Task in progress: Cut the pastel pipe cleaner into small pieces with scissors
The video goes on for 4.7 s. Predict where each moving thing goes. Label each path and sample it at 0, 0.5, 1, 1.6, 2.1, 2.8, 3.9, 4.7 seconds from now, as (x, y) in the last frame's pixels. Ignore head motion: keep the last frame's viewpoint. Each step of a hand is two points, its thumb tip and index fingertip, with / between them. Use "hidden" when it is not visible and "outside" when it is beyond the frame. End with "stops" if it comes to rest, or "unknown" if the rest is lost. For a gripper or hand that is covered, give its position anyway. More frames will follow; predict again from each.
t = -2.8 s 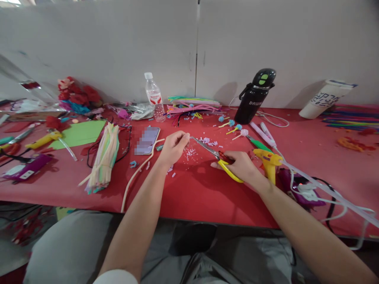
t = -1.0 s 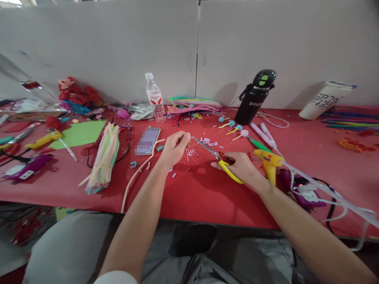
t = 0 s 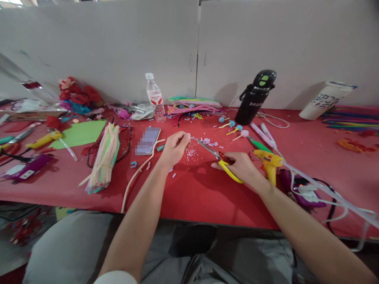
yellow and red handled scissors: (220, 159) (221, 159) (221, 159) (221, 157) (223, 156) (224, 152) (222, 156) (221, 158)
small pastel purple pipe cleaner piece: (192, 137) (192, 137) (192, 138) (184, 145) hidden hidden hidden hidden
left hand: (191, 135)/(189, 145) (191, 135)/(189, 145) (190, 136)/(189, 144) (183, 143)/(178, 152) (173, 148)/(164, 157) (196, 138)/(197, 138) (192, 135)/(191, 140) (192, 134)/(191, 140)
right hand: (214, 165)/(232, 166) (214, 165)/(232, 165) (214, 165)/(232, 165) (215, 164)/(232, 165) (217, 161)/(235, 162) (218, 157)/(235, 160) (216, 161)/(232, 163) (216, 163)/(231, 164)

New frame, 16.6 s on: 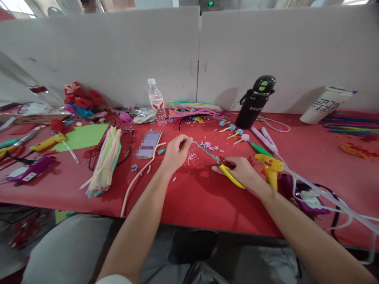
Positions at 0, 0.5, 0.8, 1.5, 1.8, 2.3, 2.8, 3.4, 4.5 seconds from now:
yellow and red handled scissors: (221, 163) (222, 163) (222, 163) (221, 163) (222, 162) (222, 162) (221, 163) (222, 161) (227, 153)
left hand: (192, 139)/(190, 147) (193, 139)/(191, 146) (193, 139)/(191, 146) (193, 140)/(191, 146) (193, 140)/(191, 146) (192, 139)/(190, 147) (191, 138)/(189, 150) (191, 140)/(186, 151) (199, 147)/(198, 145)
right hand: (215, 170)/(232, 170) (215, 169)/(233, 169) (215, 169)/(232, 170) (215, 170)/(233, 170) (215, 169)/(233, 169) (215, 168)/(233, 170) (215, 169)/(233, 170) (215, 168)/(234, 169) (220, 158)/(238, 163)

